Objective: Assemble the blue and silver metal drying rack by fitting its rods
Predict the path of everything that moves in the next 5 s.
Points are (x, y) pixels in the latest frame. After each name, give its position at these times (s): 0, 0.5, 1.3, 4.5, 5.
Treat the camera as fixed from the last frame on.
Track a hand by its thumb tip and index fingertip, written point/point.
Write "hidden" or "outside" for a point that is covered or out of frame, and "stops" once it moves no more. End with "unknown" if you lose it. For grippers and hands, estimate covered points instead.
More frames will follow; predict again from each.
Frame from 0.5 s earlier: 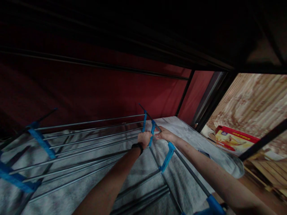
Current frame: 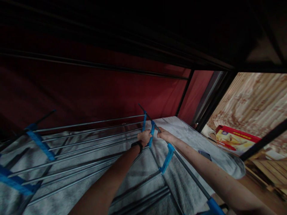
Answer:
silver metal rod: (101, 149) (100, 149) (92, 161) stops
silver metal rod: hidden hidden outside (86, 208) (92, 214)
left hand: (151, 136)/(150, 135) (152, 136)/(151, 133) (120, 169)/(125, 168) (124, 177)/(129, 170) (127, 178)/(133, 165)
right hand: (157, 138)/(153, 130) (157, 137)/(151, 131) (157, 135)/(155, 129) (167, 131)/(164, 126) (173, 181)/(167, 158)

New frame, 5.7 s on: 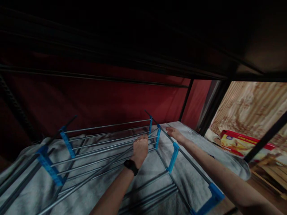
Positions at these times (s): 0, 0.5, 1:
silver metal rod: (114, 163) (111, 147) (109, 145)
right hand: (167, 133)/(164, 130) (162, 131)/(159, 129) (161, 131)/(157, 130)

